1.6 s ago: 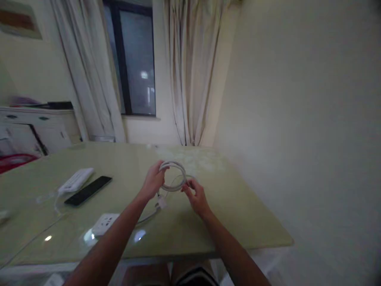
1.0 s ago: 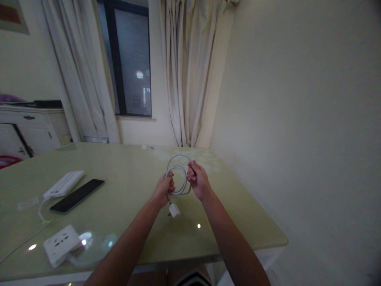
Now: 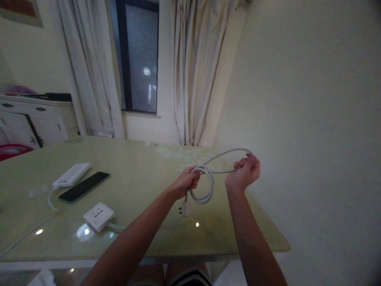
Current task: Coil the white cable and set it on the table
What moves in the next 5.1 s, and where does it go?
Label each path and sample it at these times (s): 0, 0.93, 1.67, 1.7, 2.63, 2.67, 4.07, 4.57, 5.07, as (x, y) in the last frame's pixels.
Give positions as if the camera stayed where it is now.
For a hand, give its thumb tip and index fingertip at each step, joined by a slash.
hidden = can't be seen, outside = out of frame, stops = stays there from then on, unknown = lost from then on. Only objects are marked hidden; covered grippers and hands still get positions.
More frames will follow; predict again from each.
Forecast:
white extension cable with plug and socket block: (202, 181) (183, 179) (179, 184) (179, 184) (175, 186) (175, 186) (186, 182) (198, 179) (202, 176)
left hand: (203, 172)/(203, 172) (180, 174)/(181, 173) (181, 175)/(181, 174) (181, 175)/(180, 174) (179, 176)/(179, 173) (179, 176)/(179, 173) (185, 180)/(183, 179) (138, 224)/(139, 219) (173, 182)/(176, 179)
right hand: (253, 155)/(247, 156) (193, 180)/(191, 186) (185, 189)/(183, 194) (186, 188)/(184, 194) (178, 195)/(178, 197) (178, 195)/(178, 198) (191, 185)/(188, 188) (208, 179)/(203, 186) (208, 182)/(203, 187)

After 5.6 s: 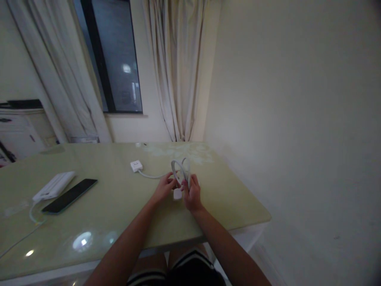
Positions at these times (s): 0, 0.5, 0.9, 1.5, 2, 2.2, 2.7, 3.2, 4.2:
white extension cable with plug and socket block: (181, 174) (180, 176) (176, 179) (176, 178) (179, 177) (180, 176) (186, 173) (190, 175) (181, 175)
left hand: (180, 179)/(179, 174) (180, 180)/(182, 179) (182, 187)/(181, 187) (175, 177)/(177, 180) (175, 175)/(178, 182) (176, 176)/(179, 178) (177, 185)/(183, 176) (184, 189)/(187, 185) (179, 175)/(179, 183)
right hand: (184, 181)/(179, 181) (179, 183)/(176, 183) (175, 191)/(171, 191) (174, 189)/(175, 188) (176, 186)/(179, 187) (178, 184)/(179, 184) (189, 177)/(188, 175) (197, 170)/(193, 169) (187, 180)/(181, 176)

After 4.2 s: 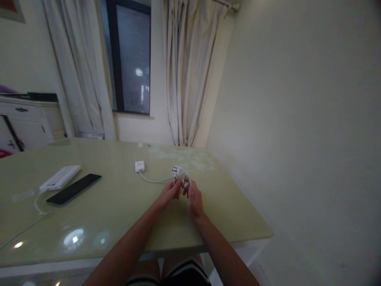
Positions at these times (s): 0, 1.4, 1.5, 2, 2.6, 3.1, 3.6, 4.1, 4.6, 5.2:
white extension cable with plug and socket block: (184, 180) (169, 180) (168, 182) (173, 180) (174, 184) (177, 185) (169, 180) (177, 179) (181, 176) (174, 172)
left hand: (182, 180)/(182, 188) (163, 169)/(165, 178) (164, 169)/(166, 176) (168, 171)/(170, 176) (173, 176)/(176, 173) (175, 175)/(181, 176) (161, 168)/(173, 173) (177, 182)/(179, 180) (184, 187)/(182, 183) (180, 185)/(177, 179)
right hand: (190, 186)/(183, 181) (169, 196)/(171, 199) (170, 196)/(171, 198) (168, 201)/(170, 201) (172, 193)/(173, 194) (175, 192)/(175, 200) (160, 182)/(162, 191) (177, 177)/(176, 181) (183, 161)/(181, 165) (176, 160)/(174, 168)

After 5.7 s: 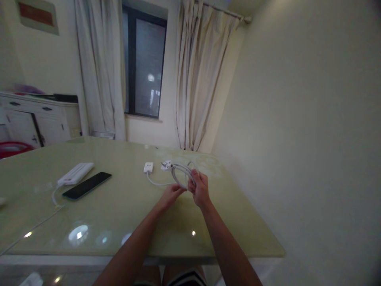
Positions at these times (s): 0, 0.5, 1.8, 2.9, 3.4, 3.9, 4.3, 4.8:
white extension cable with plug and socket block: (182, 176) (175, 197) (182, 196) (184, 198) (183, 199) stops
left hand: (186, 189)/(184, 192) (176, 179)/(178, 185) (177, 184)/(178, 186) (180, 184)/(183, 194) (177, 180)/(179, 190) (180, 190)/(182, 192) (182, 192)/(185, 199) (175, 181)/(185, 195)
right hand: (194, 170)/(192, 182) (185, 188)/(186, 199) (195, 180)/(195, 194) (197, 180)/(194, 193) (196, 181)/(194, 192) (193, 182)/(190, 190) (191, 183)/(186, 183) (191, 183)/(185, 183)

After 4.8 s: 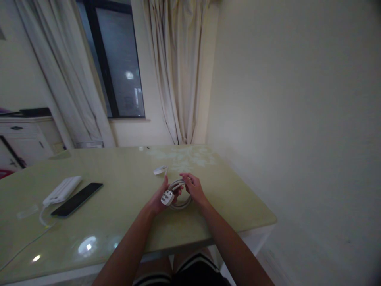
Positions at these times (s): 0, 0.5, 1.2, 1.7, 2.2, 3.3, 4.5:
white extension cable with plug and socket block: (179, 194) (178, 196) (178, 196) (178, 196) (178, 198) (174, 184) (174, 184)
left hand: (168, 176)/(180, 187) (173, 178)/(179, 190) (175, 178)/(182, 190) (177, 181)/(182, 192) (180, 188)/(178, 196) (162, 176)/(164, 184) (168, 178)/(165, 183)
right hand: (184, 175)/(180, 176) (182, 178)/(181, 171) (182, 178)/(181, 171) (183, 179)/(180, 185) (182, 179)/(182, 186) (179, 181)/(184, 183) (181, 179)/(181, 181)

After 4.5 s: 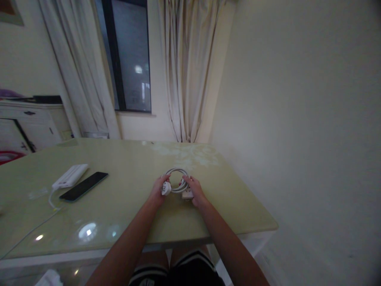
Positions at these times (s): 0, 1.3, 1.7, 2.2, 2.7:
white extension cable with plug and socket block: (177, 180) (186, 169) (186, 168) (192, 165) (201, 162)
right hand: (184, 176)/(184, 179) (197, 163)/(199, 161) (184, 172)/(183, 175) (186, 172)/(183, 172) (168, 171)/(159, 173)

